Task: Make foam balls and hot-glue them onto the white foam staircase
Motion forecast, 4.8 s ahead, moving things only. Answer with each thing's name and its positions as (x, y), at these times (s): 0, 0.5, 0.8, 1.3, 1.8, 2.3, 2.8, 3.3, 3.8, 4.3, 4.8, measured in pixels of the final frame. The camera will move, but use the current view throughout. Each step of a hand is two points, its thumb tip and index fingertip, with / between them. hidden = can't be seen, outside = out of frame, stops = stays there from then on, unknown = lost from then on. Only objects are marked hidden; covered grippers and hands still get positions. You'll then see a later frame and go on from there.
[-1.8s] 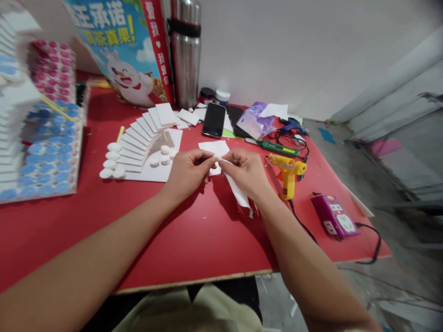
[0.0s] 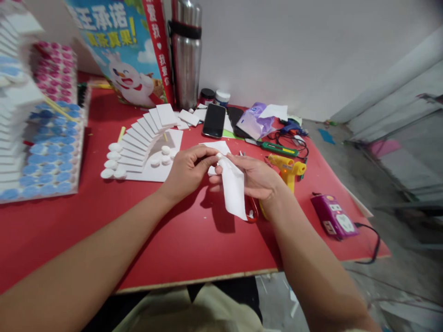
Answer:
right hand: (223, 153)/(217, 161) (215, 160)/(216, 161) (219, 158)/(224, 166) (221, 156)/(224, 161) (220, 161)/(224, 163) (221, 163)/(227, 166) (219, 160)/(225, 165) (224, 152)/(217, 161) (217, 158)/(225, 163) (218, 159)/(219, 169) (220, 162)/(224, 169)

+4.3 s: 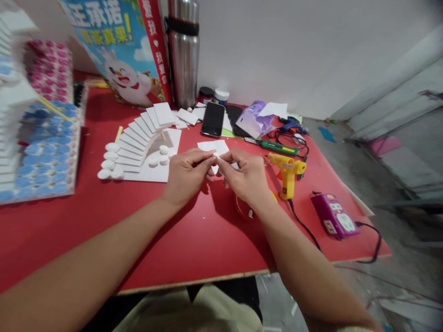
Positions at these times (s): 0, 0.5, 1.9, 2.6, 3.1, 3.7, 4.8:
left hand: (218, 158)/(220, 157) (223, 162)/(222, 159) (222, 160)/(220, 159) (220, 158)/(217, 156) (219, 156)/(216, 156) (226, 166)/(220, 159) (223, 159)/(222, 157)
right hand: (217, 159)/(218, 169) (218, 161)/(223, 168) (218, 159)/(221, 166) (219, 165)/(214, 163) (218, 157)/(221, 166) (221, 163)/(221, 173) (225, 152)/(215, 159)

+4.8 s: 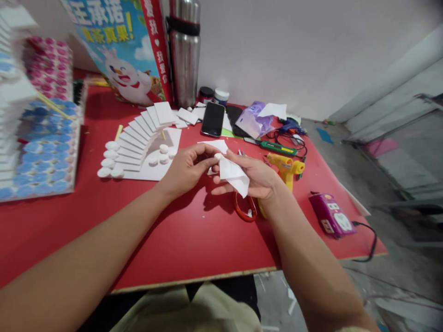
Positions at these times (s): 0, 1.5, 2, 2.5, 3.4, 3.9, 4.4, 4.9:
left hand: (223, 158)/(222, 157) (217, 159)/(220, 159) (225, 159)/(222, 160) (222, 162)/(218, 163) (221, 156)/(218, 158) (222, 162)/(216, 159) (221, 167)/(218, 158) (222, 162)/(223, 158)
right hand: (225, 152)/(215, 158) (221, 160)/(219, 166) (219, 159)/(221, 166) (220, 163)/(222, 169) (217, 159)/(220, 164) (219, 162)/(218, 168) (220, 163)/(218, 173) (219, 161)/(218, 166)

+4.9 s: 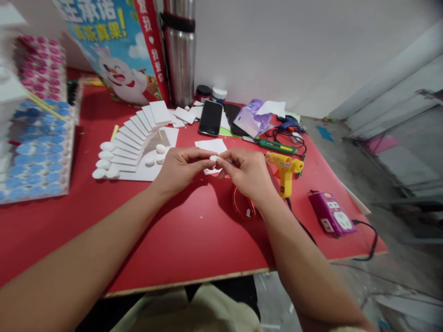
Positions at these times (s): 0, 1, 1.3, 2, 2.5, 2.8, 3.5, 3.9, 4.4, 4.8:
left hand: (219, 161)/(219, 157) (215, 156)/(217, 155) (217, 156)/(218, 157) (221, 162)/(209, 159) (221, 166)/(220, 156) (220, 160)/(226, 155) (218, 157)/(223, 156) (219, 163)/(219, 154) (221, 162)/(222, 162) (220, 158)/(219, 159)
right hand: (216, 160)/(215, 166) (225, 143)/(212, 155) (217, 153)/(215, 158) (216, 162)/(214, 168) (216, 163)/(214, 170) (214, 158)/(216, 165) (220, 159)/(218, 167) (216, 162)/(216, 166) (214, 163)/(220, 169) (217, 161)/(217, 169)

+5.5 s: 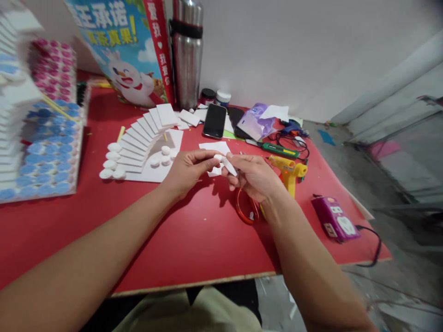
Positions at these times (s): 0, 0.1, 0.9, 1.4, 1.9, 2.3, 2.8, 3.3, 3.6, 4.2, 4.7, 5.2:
left hand: (225, 159)/(227, 156) (224, 158)/(226, 156) (221, 157)/(220, 154) (227, 169)/(219, 162) (227, 169)/(227, 166) (224, 162)/(222, 162) (221, 161)/(214, 167) (224, 163)/(220, 166) (224, 162)/(219, 163) (226, 163)/(223, 162) stops
right hand: (223, 153)/(223, 166) (220, 156)/(222, 166) (223, 162)/(218, 170) (226, 166)/(221, 177) (226, 167)/(224, 174) (221, 166)/(225, 169) (219, 168)/(220, 165) (221, 164)/(225, 167) (219, 157)/(227, 169) (222, 152)/(226, 167) (223, 163)/(224, 168) (223, 161)/(226, 166)

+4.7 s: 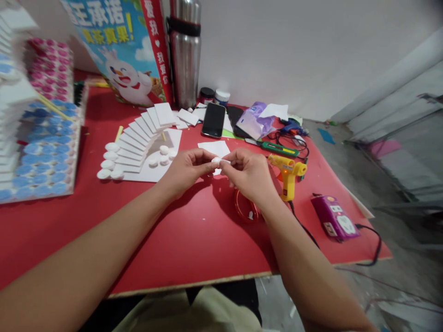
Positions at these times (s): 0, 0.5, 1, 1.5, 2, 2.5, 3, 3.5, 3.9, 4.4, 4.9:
white foam ball rolled from a thin sheet: (216, 161) (218, 162) (215, 160) (215, 159) (212, 157) (206, 152) (202, 147) (204, 149) stops
yellow hot glue gun: (289, 169) (289, 169) (289, 169) (288, 170) (288, 170) (305, 152) (252, 160) (247, 162) stops
left hand: (225, 162)/(221, 162) (226, 165)/(223, 161) (223, 163)/(219, 160) (220, 163)/(217, 159) (219, 159)/(212, 157) (213, 152)/(205, 154) (210, 148)/(202, 146) stops
right hand: (222, 162)/(223, 167) (222, 161)/(225, 165) (220, 163)/(219, 166) (253, 159)/(262, 177) (277, 178)/(283, 184) (280, 159)/(277, 166) (238, 167)/(244, 187) (234, 169)/(243, 191) (235, 169)/(231, 175) (240, 162)/(236, 181) (237, 162)/(242, 186)

